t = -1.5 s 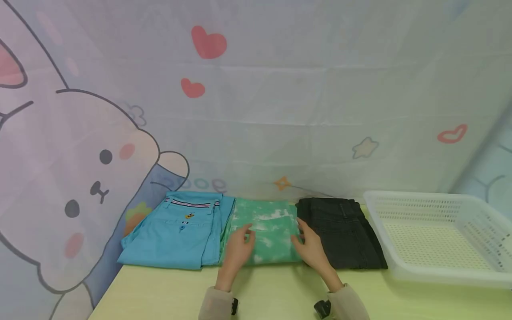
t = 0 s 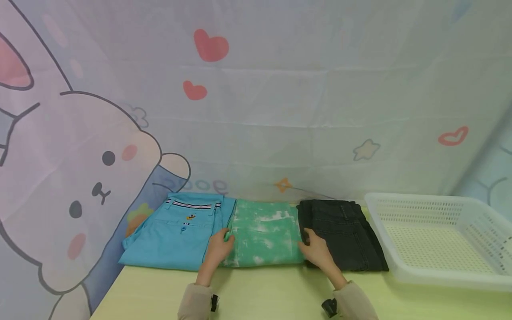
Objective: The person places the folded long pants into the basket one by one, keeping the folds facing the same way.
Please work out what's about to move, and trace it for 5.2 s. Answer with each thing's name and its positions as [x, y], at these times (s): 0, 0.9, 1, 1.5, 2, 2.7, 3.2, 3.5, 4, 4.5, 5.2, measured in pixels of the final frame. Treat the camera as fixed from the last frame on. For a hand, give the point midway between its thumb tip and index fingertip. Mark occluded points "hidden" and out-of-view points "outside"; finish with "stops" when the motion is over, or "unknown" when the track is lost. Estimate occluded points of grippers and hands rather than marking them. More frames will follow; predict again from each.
green and white tie-dye pants: [266, 234] [266, 233] [266, 233] [266, 233] [265, 233] [267, 238] [267, 244] [267, 249] stops
left hand: [232, 227] [232, 234] [232, 234] [230, 236] [229, 235] [233, 238] [229, 243] [230, 248] [228, 243] [230, 229] [241, 211]
right hand: [299, 231] [296, 238] [296, 238] [296, 237] [296, 230] [301, 229] [302, 244] [306, 253] [309, 256] [315, 269] [298, 271]

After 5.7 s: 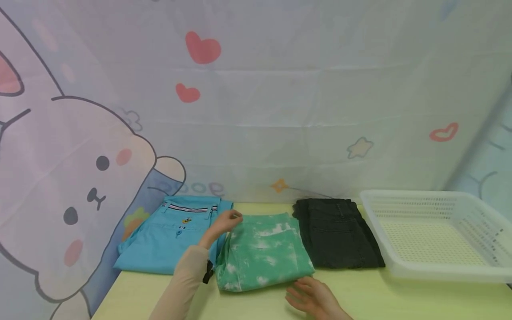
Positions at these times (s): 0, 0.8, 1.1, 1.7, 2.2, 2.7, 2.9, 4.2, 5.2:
green and white tie-dye pants: [263, 252] [263, 252] [263, 252] [264, 252] [264, 252] [264, 252] [264, 252] [282, 258] [286, 264]
left hand: [242, 213] [246, 211] [244, 212] [242, 211] [240, 211] [237, 213] [236, 214] [242, 234] [244, 260]
right hand: [295, 271] [288, 270] [288, 270] [287, 270] [283, 266] [282, 261] [284, 259] [312, 242] [310, 233]

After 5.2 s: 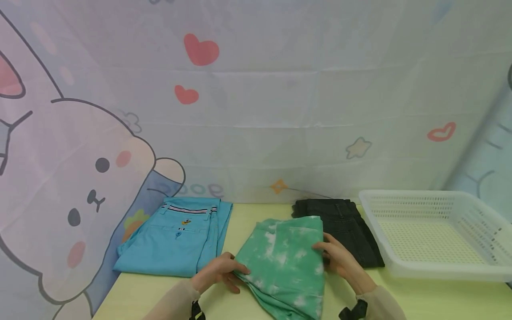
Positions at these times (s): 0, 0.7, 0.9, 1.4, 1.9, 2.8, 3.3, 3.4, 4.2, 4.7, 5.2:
green and white tie-dye pants: [286, 264] [285, 266] [285, 266] [285, 266] [285, 266] [285, 267] [287, 268] [288, 268] [295, 266] [307, 262] [325, 254]
left hand: [243, 261] [243, 258] [242, 252] [244, 239] [247, 237] [248, 242] [248, 247] [248, 247] [255, 248] [260, 242] [273, 233]
right hand: [309, 233] [315, 234] [319, 233] [324, 246] [323, 258] [314, 266] [316, 268] [316, 268] [326, 267] [337, 257] [359, 248]

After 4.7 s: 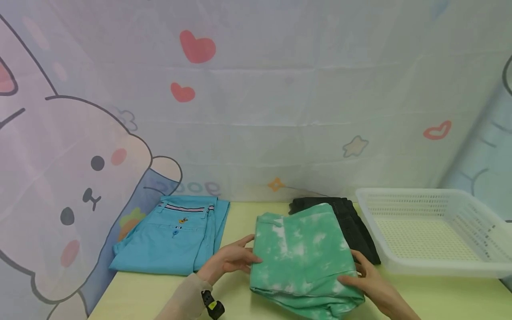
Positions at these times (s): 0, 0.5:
green and white tie-dye pants: [304, 260] [322, 252]
left hand: [257, 241] [270, 231]
right hand: [333, 254] [356, 246]

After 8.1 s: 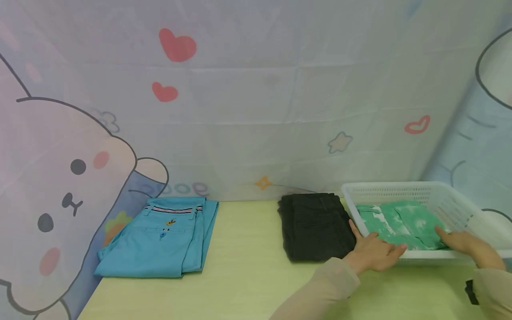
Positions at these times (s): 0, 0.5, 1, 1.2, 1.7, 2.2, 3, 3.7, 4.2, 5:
left hand: [393, 241] [390, 240] [376, 233] [366, 234] [339, 244] [317, 240] [297, 223] [285, 218] [282, 220] [285, 223]

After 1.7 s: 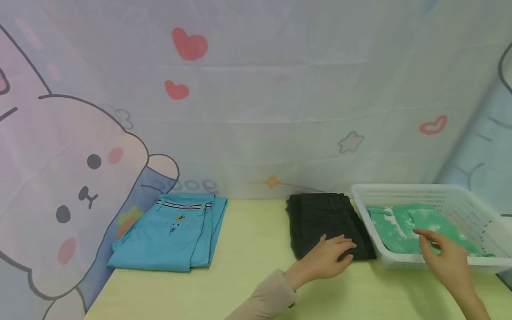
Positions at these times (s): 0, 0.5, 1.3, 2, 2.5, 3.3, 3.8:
left hand: [348, 245] [325, 241] [305, 223] [293, 217] [290, 219] [293, 222] [289, 224]
right hand: [404, 229] [376, 232] [345, 225] [339, 222] [336, 220] [337, 222] [339, 226]

